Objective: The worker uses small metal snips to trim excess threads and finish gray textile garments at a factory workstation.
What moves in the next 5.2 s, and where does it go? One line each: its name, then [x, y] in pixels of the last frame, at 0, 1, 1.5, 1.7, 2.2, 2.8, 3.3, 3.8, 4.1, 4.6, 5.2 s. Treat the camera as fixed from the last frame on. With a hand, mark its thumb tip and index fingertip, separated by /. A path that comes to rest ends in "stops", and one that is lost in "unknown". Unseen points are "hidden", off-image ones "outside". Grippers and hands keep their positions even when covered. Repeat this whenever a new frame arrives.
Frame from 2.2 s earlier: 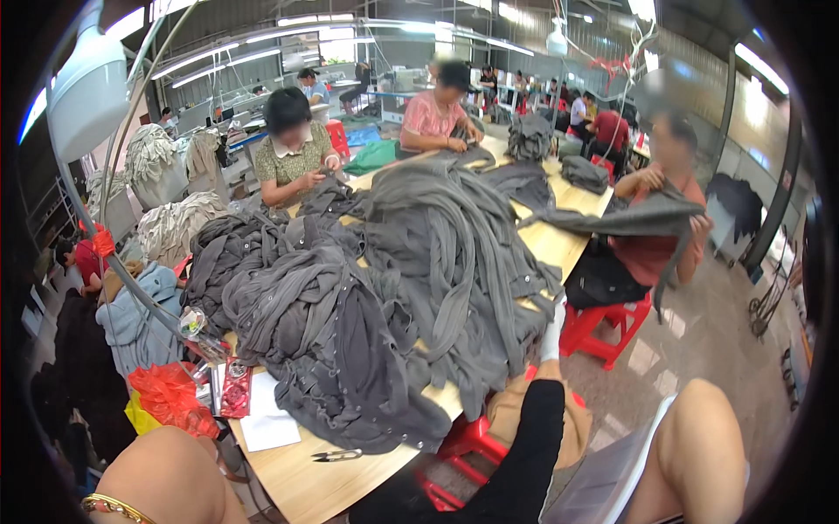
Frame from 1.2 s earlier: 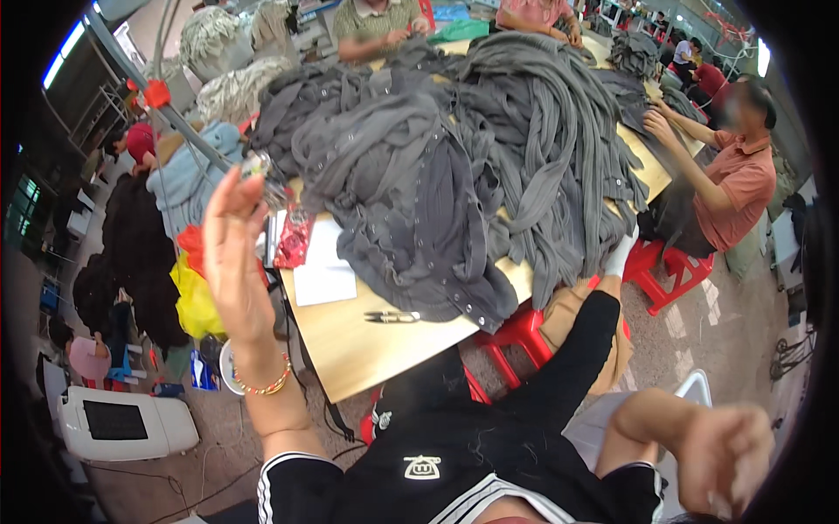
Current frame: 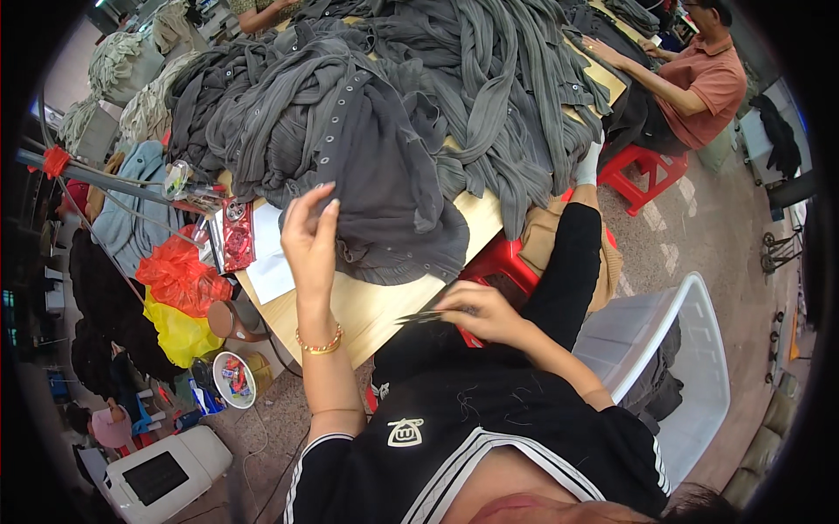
small metal thread snips: [426, 316] [511, 291] [537, 286] [545, 280] [558, 281] [512, 280] [521, 282] [485, 246] [544, 279] [598, 325] [623, 333]
gray ribbed garment with hook fasteners: [374, 177] [390, 182] [383, 135] [384, 85] [431, 193] [446, 216] [458, 191] [462, 178] [473, 185] [490, 200] [489, 201]
left hand: [335, 202]/[331, 185] [407, 106]/[374, 95] outside unknown
right hand: [447, 317]/[442, 309] [500, 304]/[502, 298] [524, 287]/[513, 302] [530, 280]/[519, 296] [543, 278]/[527, 290] [488, 293]/[481, 277] [505, 282]/[487, 283] [461, 255]/[472, 235] [508, 292]/[514, 283] [567, 343]/[573, 334] [596, 357]/[602, 343]

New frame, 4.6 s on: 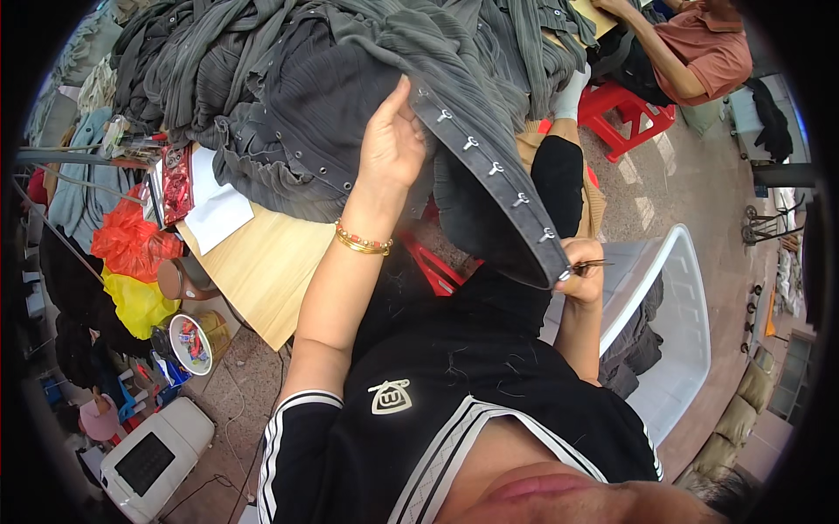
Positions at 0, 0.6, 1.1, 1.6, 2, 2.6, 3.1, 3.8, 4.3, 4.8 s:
small metal thread snips: [586, 266] [616, 277] [625, 235] [529, 195] [517, 193] [494, 196] [449, 197] [325, 168] [331, 155] [309, 152]
gray ribbed garment with hook fasteners: [452, 118] [451, 117] [416, 102] [393, 118] [370, 122] [377, 129] [368, 137] [354, 134] [351, 129] [343, 129]
left hand: [404, 83]/[416, 78] [403, 97]/[389, 70] [314, 111]/[249, 80] [316, 175]/[274, 143] [287, 175]/[277, 151] [300, 167]/[297, 155] [283, 172]/[279, 164] [273, 175]/[265, 146] [273, 179]/[262, 149] [287, 177]/[284, 156]
right hand: [548, 286]/[555, 276] [583, 304]/[590, 288] [594, 232]/[597, 224] [524, 198]/[522, 185] [511, 195]/[510, 189] [476, 192]/[470, 187] [431, 198]/[421, 190] [312, 183]/[308, 159] [307, 169]/[308, 160] [291, 163]/[292, 155]

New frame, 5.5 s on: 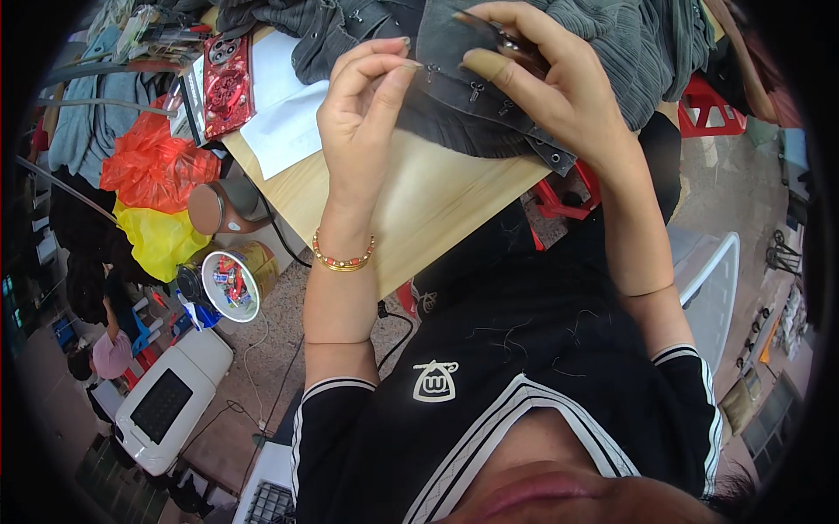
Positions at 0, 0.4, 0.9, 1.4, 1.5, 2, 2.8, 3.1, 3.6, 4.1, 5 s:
small metal thread snips: [498, 37] [485, 52] [495, 57] [503, 59] [506, 58] [512, 60] [514, 62] [498, 67] [456, 72] [459, 71] [570, 86]
gray ribbed garment with hook fasteners: [518, 65] [509, 67] [520, 64] [520, 64] [520, 64] [517, 72] [518, 77] [517, 78] [506, 78] stops
left hand: [402, 70]/[412, 60] [414, 79]/[415, 68] [480, 143]/[483, 134] [440, 112]/[438, 105] [424, 82]/[417, 52] [437, 95]/[445, 66] [407, 70]/[410, 60] [399, 64]/[405, 53] [397, 64]/[404, 55] [396, 61]/[406, 51] [465, 100]/[474, 73]
right hand: [474, 62]/[470, 23] [492, 73]/[474, 34] [492, 66]/[486, 24] [510, 78]/[498, 42] [512, 82]/[504, 46] [510, 79]/[503, 44] [510, 80]/[505, 48] [499, 85]/[497, 47] [467, 87]/[460, 55] [468, 85]/[461, 54] [561, 100]/[565, 64]

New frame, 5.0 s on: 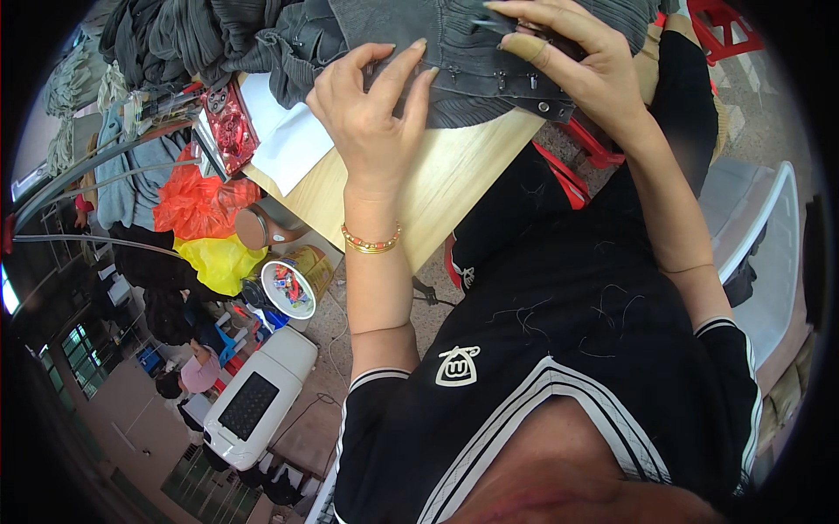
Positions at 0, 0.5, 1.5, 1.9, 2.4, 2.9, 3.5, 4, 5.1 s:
small metal thread snips: [509, 26] [496, 52] [504, 27] [593, 50] [591, 65] [496, 78] [515, 49] [599, 65] [593, 83]
gray ribbed garment with hook fasteners: [452, 39] [460, 34] [456, 41] [469, 33] [468, 27] [468, 30] [465, 37] [469, 28] [481, 22]
left hand: [428, 77]/[419, 51] [385, 68]/[381, 67] [354, 86]/[361, 95] [450, 78]/[429, 57] [448, 71]/[438, 68] [436, 71]/[430, 74] [425, 78]/[422, 90] [466, 83]/[463, 69] [487, 77]/[481, 67]
right hand: [506, 44]/[493, 5] [500, 71]/[479, 31] [495, 48]/[482, 10] [586, 66]/[570, 31] [579, 81]/[566, 51] [511, 94]/[496, 62] [526, 70]/[510, 36] [594, 80]/[582, 49] [583, 97]/[572, 70]

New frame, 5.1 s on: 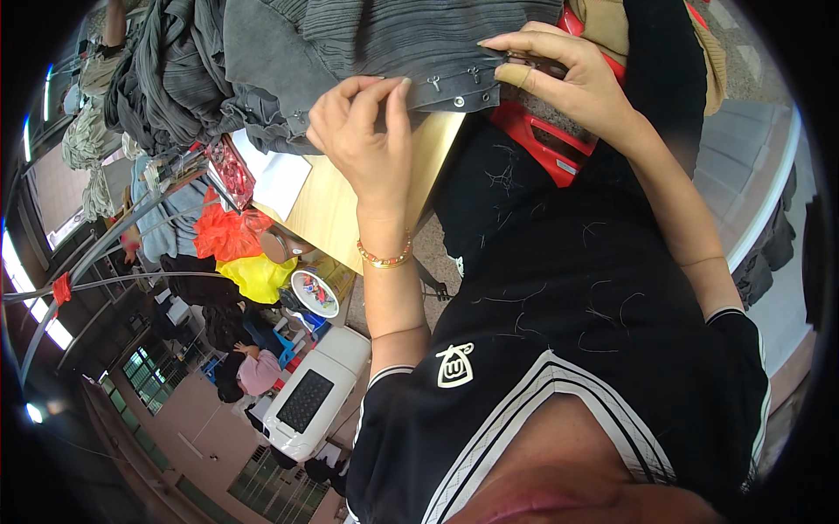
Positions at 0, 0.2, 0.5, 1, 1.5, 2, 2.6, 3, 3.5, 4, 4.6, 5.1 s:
small metal thread snips: [511, 56] [484, 69] [450, 86] [419, 85] [499, 34] [503, 59] [481, 80] [476, 82] [465, 82] [505, 48] [538, 50] [512, 82]
left hand: [405, 88]/[394, 81] [385, 87]/[380, 89] [372, 92]/[377, 88] [378, 90]/[380, 87] [404, 99]/[386, 98] [410, 92]/[404, 88] [417, 92]/[401, 75] [415, 97]/[410, 92] [422, 101]/[413, 97] [440, 147]/[430, 141] [451, 85]/[444, 68] [452, 87]/[445, 86]
right hand: [504, 75]/[485, 50] [490, 85]/[469, 59] [462, 98]/[440, 73] [432, 95]/[415, 73] [493, 53]/[472, 32] [499, 77]/[478, 51] [492, 91]/[467, 60] [489, 91]/[466, 64] [478, 91]/[451, 66] [505, 57]/[486, 26] [534, 62]/[523, 29] [516, 90]/[496, 62]

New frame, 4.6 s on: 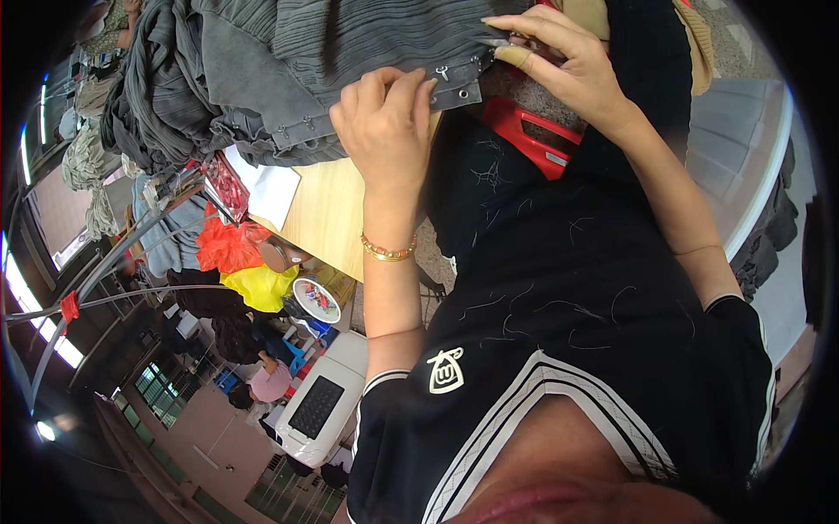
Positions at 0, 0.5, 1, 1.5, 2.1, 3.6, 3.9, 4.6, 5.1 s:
small metal thread snips: [509, 42] [486, 77] [467, 85] [523, 25] [527, 42] [541, 57] [523, 53] [494, 85] [531, 40]
gray ribbed garment with hook fasteners: [334, 55] [334, 57] [334, 59] [331, 60] [342, 52] [354, 8] [346, 37] [342, 60] [329, 63]
left hand: [427, 86]/[418, 70] [427, 89]/[419, 88] [433, 96]/[426, 94] [465, 130]/[442, 137] [457, 83]/[449, 70] [458, 79]/[454, 76] [450, 81]/[448, 77] [452, 96]/[445, 95] [436, 81]/[424, 54]
right hand: [506, 55]/[491, 23] [491, 85]/[468, 59] [478, 93]/[454, 68] [516, 44]/[505, 11] [526, 59]/[513, 30] [533, 68]/[526, 42] [527, 68]/[518, 38] [503, 95]/[479, 70] [529, 61]/[515, 32]

